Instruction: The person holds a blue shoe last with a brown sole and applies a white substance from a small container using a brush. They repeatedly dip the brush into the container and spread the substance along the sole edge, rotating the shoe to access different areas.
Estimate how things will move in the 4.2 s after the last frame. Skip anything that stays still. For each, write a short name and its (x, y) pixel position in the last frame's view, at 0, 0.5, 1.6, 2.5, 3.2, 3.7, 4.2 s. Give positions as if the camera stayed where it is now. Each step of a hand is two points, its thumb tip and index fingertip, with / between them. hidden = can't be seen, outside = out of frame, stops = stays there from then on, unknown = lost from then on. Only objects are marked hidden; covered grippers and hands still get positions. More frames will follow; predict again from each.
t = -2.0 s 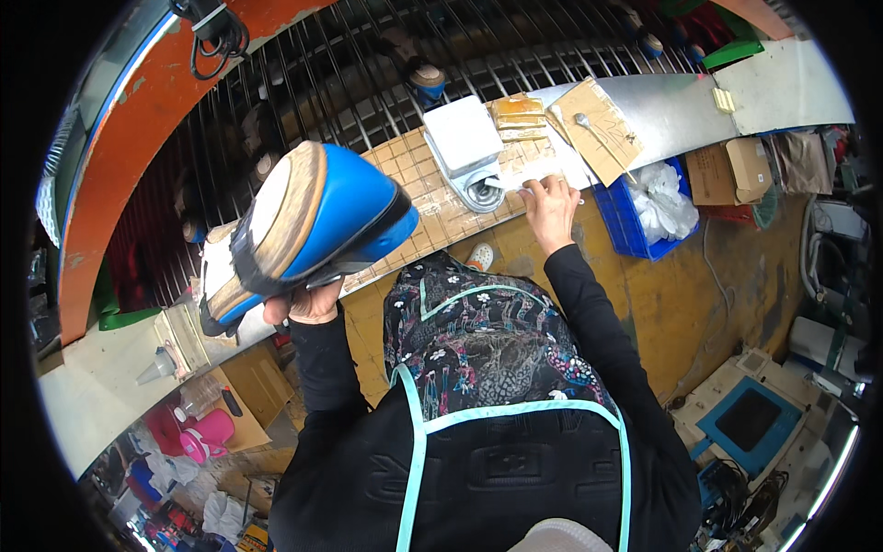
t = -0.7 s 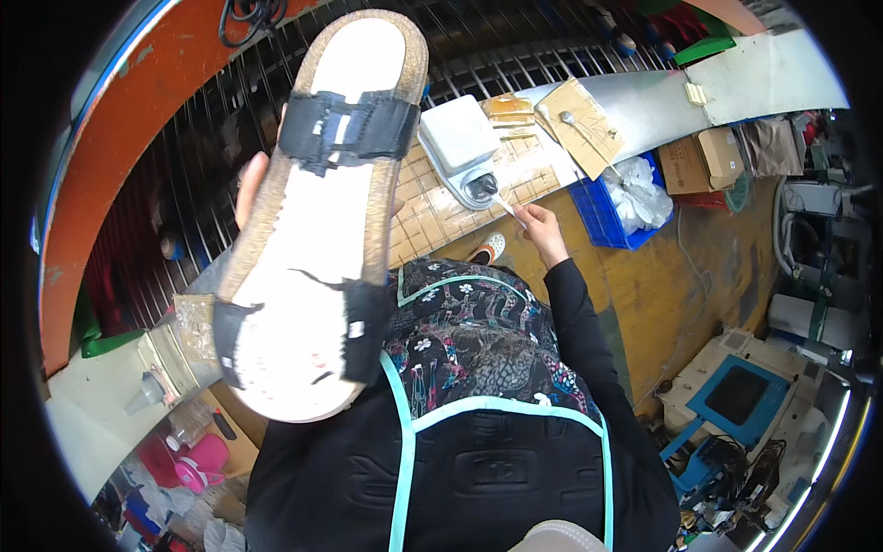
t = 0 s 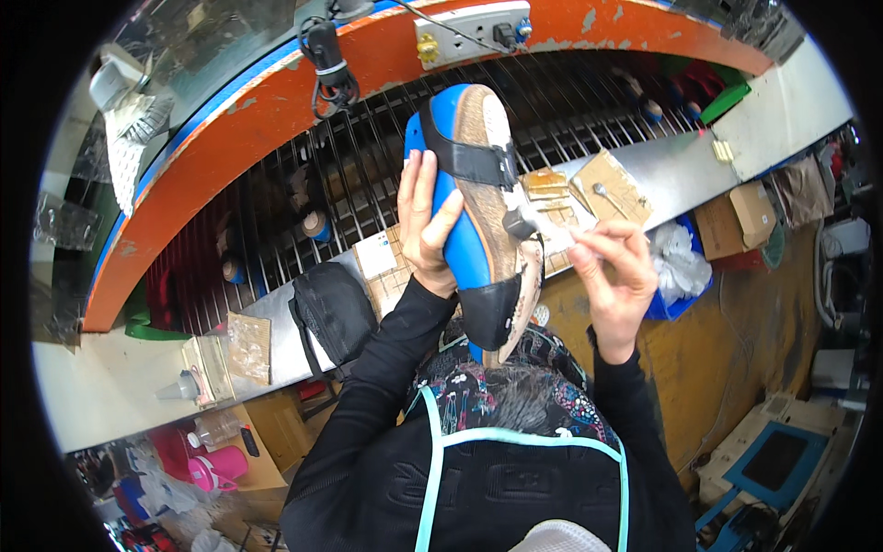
sandal on blue shoe last: (479, 221) (500, 230) (515, 220) (495, 213) (494, 221) (496, 221) (491, 213)
white-handled glue brush: (549, 230) (554, 164) (567, 175) (573, 204) (548, 224) (546, 203) (544, 200)
left hand: (483, 208)/(458, 194) (496, 229)/(497, 219) (514, 220)/(511, 198) (502, 205)/(484, 186) (491, 215)/(491, 204) (488, 215)/(497, 205) (484, 208)/(491, 197)
right hand: (573, 247)/(577, 230) (577, 190)/(586, 171) (599, 190)/(604, 171) (582, 220)/(581, 203) (571, 244)/(576, 228) (573, 231)/(583, 210) (577, 218)/(584, 197)

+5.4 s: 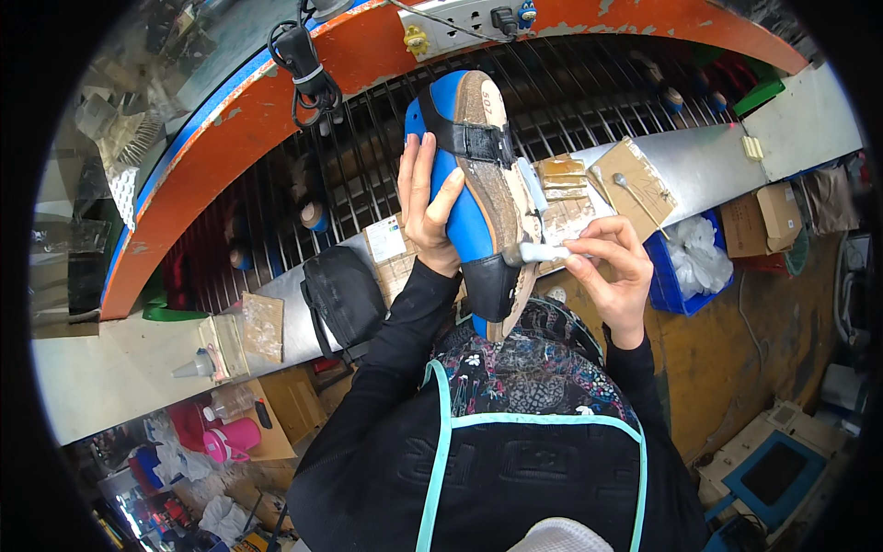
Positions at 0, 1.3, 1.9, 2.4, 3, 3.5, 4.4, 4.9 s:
sandal on blue shoe last: (481, 201) (498, 203) (511, 197) (499, 196) (493, 193) (529, 204) (567, 226) (572, 248)
white-handled glue brush: (546, 253) (565, 261) (582, 223) (561, 255) (553, 242) (565, 219) (593, 210) (603, 217)
left hand: (486, 185)/(460, 169) (497, 185)/(473, 157) (505, 180)/(480, 146) (476, 191)/(464, 155) (480, 187)/(458, 152) (526, 203)/(509, 169) (565, 312)/(577, 259) (566, 331)/(592, 285)
right hand: (567, 256)/(571, 237) (577, 272)/(582, 256) (587, 251)/(591, 235) (572, 272)/(573, 255) (563, 255)/(569, 239) (582, 229)/(586, 213) (606, 214)/(608, 198) (615, 220)/(614, 201)

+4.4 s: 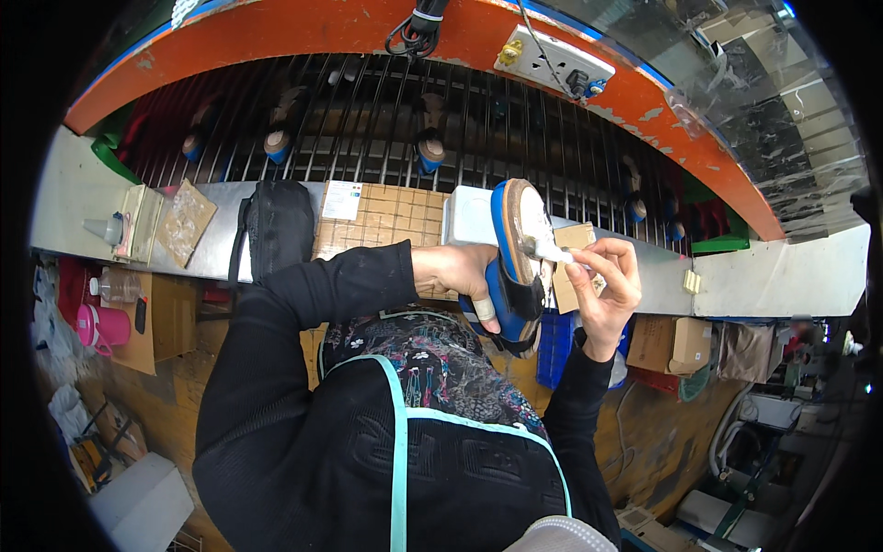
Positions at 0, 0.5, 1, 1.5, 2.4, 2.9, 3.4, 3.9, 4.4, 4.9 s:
sandal on blue shoe last: (520, 262) (517, 281) (473, 284) (333, 215) (394, 220) (465, 241) (474, 240) (492, 250) (487, 245) (481, 241)
white-handled glue brush: (556, 255) (561, 264) (532, 272) (480, 279) (489, 265) (516, 238) (536, 215) (549, 253) (527, 268) (530, 233)
left hand: (489, 332)/(514, 294) (485, 348)/(518, 321) (448, 342)/(487, 313) (266, 173)/(376, 183) (372, 172)/(405, 189) (453, 222)/(470, 223) (466, 229)/(481, 225) (497, 207)/(508, 231) (486, 192)/(510, 215) (477, 205)/(489, 222)
right hand: (565, 264)/(574, 251) (569, 271)/(578, 255) (543, 274)/(547, 263) (489, 292)/(492, 292) (492, 281)/(498, 275) (527, 263)/(538, 254) (548, 243)/(561, 233) (566, 271)/(580, 260) (540, 285)/(549, 274) (544, 266)/(558, 255)

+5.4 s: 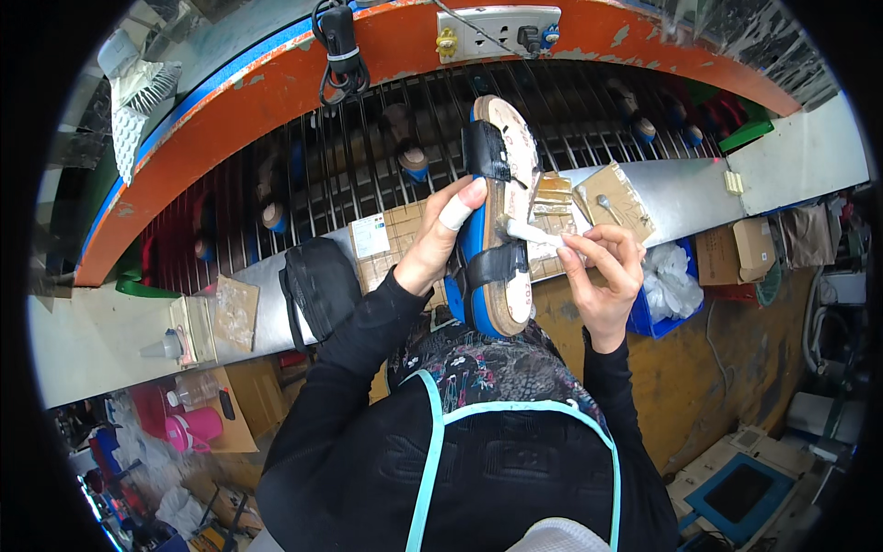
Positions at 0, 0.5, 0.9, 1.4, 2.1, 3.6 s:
sandal on blue shoe last: (495, 217) (498, 204) (508, 206) (497, 216) (486, 223) (524, 309)
white-handled glue brush: (539, 236) (539, 262) (548, 248) (558, 261) (543, 260) (535, 271)
left hand: (476, 184)/(499, 194) (480, 165)/(503, 175) (491, 165)/(515, 174) (474, 176)/(498, 176) (477, 197)/(478, 182) (508, 254)/(577, 319)
right hand: (560, 253)/(568, 237) (566, 273)/(572, 256) (572, 263)/(579, 246) (571, 272)/(573, 257) (567, 277)/(573, 264) (553, 268)/(549, 250)

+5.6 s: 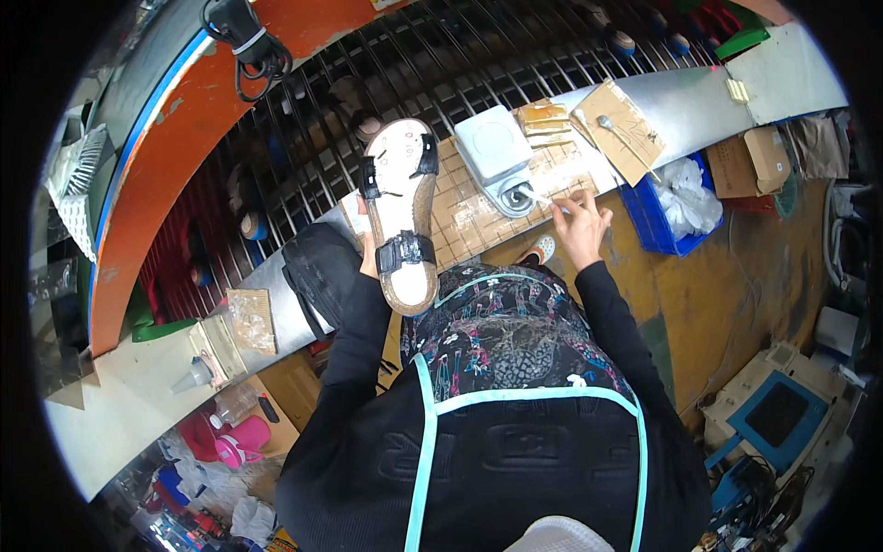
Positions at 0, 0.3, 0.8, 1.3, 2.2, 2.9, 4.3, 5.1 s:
sandal on blue shoe last: (402, 215) (411, 227) (439, 222) (434, 208) (460, 51) (459, 62) stops
white-handled glue brush: (539, 200) (534, 199) (499, 162) (497, 156) (653, 184) (538, 207) (577, 201) (577, 201)
left hand: (349, 187)/(401, 168) (382, 179)/(406, 158) (420, 174)/(446, 156) (427, 161)/(454, 146) (444, 51)/(479, 52) (399, 76)/(420, 86) (420, 153)/(410, 143) (422, 149)/(412, 141)
right hand: (556, 208)/(558, 206) (549, 206)/(553, 206) (514, 176)/(517, 167) (514, 172)/(518, 160) (663, 189)/(653, 187) (562, 208)/(561, 203) outside unknown

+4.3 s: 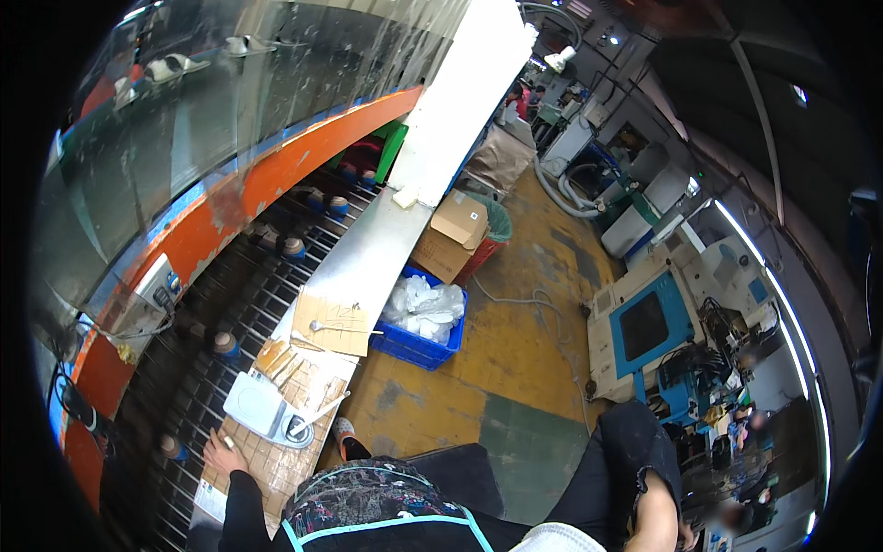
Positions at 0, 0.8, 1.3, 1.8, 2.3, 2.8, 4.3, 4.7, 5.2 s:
left hand: (222, 433)/(210, 428) (221, 429)/(210, 426) (220, 428)/(210, 425) (222, 429)/(209, 423) (206, 427)/(200, 406) (295, 440)/(291, 429) (305, 445)/(301, 434) (304, 440)/(301, 423) (298, 445)/(301, 433)

